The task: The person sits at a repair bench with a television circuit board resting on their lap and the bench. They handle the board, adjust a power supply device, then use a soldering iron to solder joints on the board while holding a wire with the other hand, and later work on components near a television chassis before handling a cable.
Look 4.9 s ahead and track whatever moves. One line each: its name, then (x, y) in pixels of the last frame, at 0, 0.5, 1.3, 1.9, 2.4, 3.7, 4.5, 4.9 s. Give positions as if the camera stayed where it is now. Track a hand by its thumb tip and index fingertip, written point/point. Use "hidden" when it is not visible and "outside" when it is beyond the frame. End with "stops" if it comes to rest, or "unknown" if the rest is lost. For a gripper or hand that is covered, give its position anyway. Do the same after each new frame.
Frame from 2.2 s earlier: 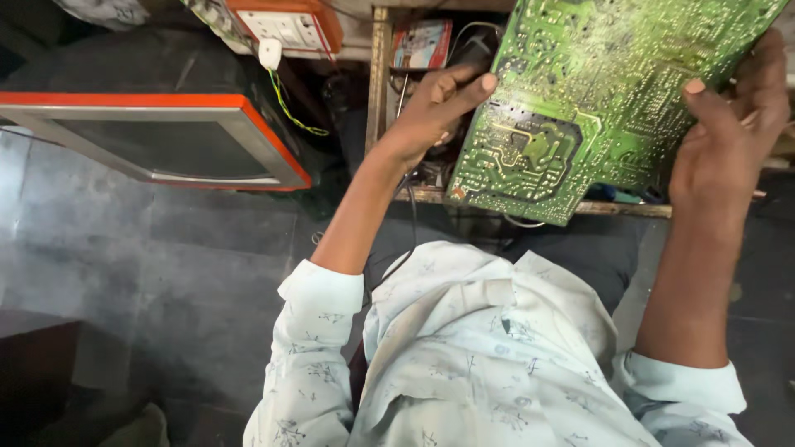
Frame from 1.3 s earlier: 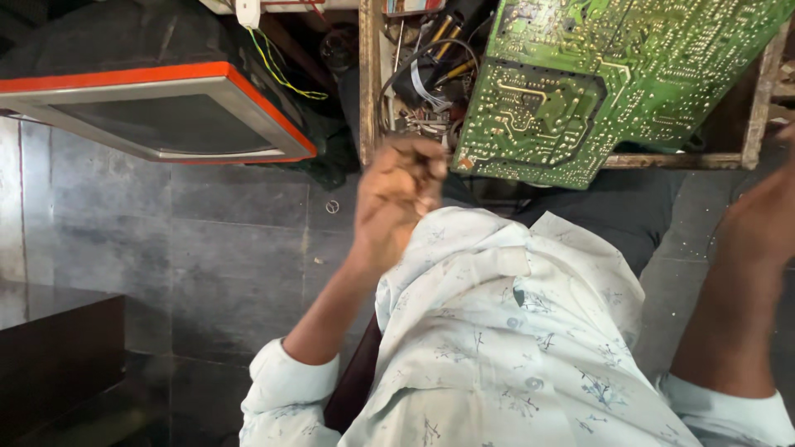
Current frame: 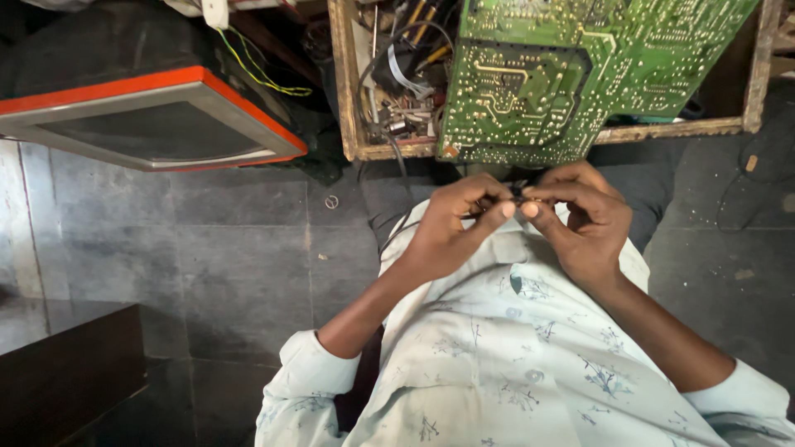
thin red and black wires: (518, 199) (515, 198) (528, 196) (523, 209) (530, 202) (551, 203) (522, 189) (531, 202)
left hand: (510, 209)/(508, 205) (500, 200)/(502, 202) (510, 198)/(506, 199) (515, 223)/(509, 227) (522, 216)/(516, 221) (540, 212)/(530, 218) (502, 190)/(500, 197) (515, 203)/(509, 211)
right hand: (525, 207)/(529, 190) (525, 206)/(527, 195) (539, 207)/(543, 176) (530, 209)/(536, 205) (545, 210)/(538, 196) (565, 208)/(562, 203) (543, 197)/(541, 180) (543, 204)/(546, 195)

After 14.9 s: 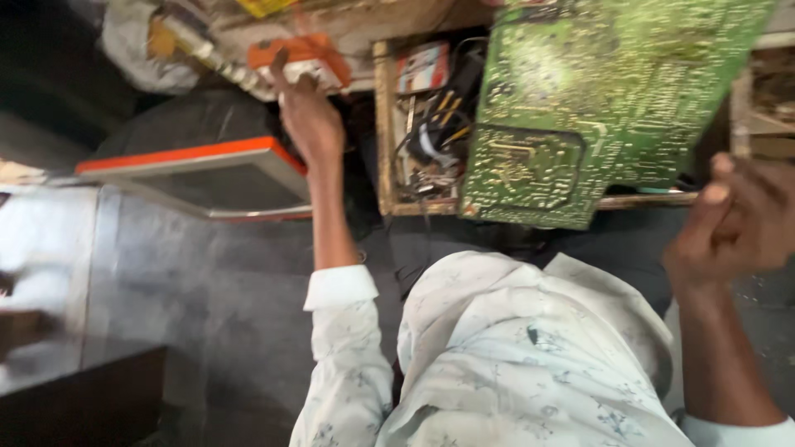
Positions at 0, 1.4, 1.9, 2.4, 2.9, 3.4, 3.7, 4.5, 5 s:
right hand: (712, 184)/(706, 175) (469, 310)/(456, 297) (469, 309)/(456, 297) (470, 309)/(459, 297) (472, 309)/(464, 297) (474, 307)/(467, 297) (476, 306)/(469, 296) stops

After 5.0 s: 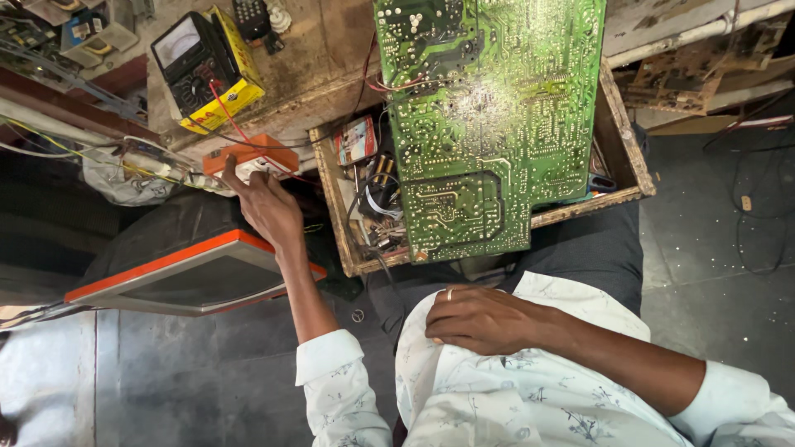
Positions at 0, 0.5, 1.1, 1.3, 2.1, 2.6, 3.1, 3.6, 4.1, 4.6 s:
large green circuit board: (489, 114) (489, 114) (489, 114) (489, 114) (489, 114) (497, 132) (497, 110) (494, 111) stops
right hand: (441, 344)/(435, 336) (439, 346)/(429, 337) (434, 345)/(424, 336) (429, 340)/(431, 332) (454, 295)/(471, 305) (471, 271)/(482, 297) (475, 262)/(483, 288) stops

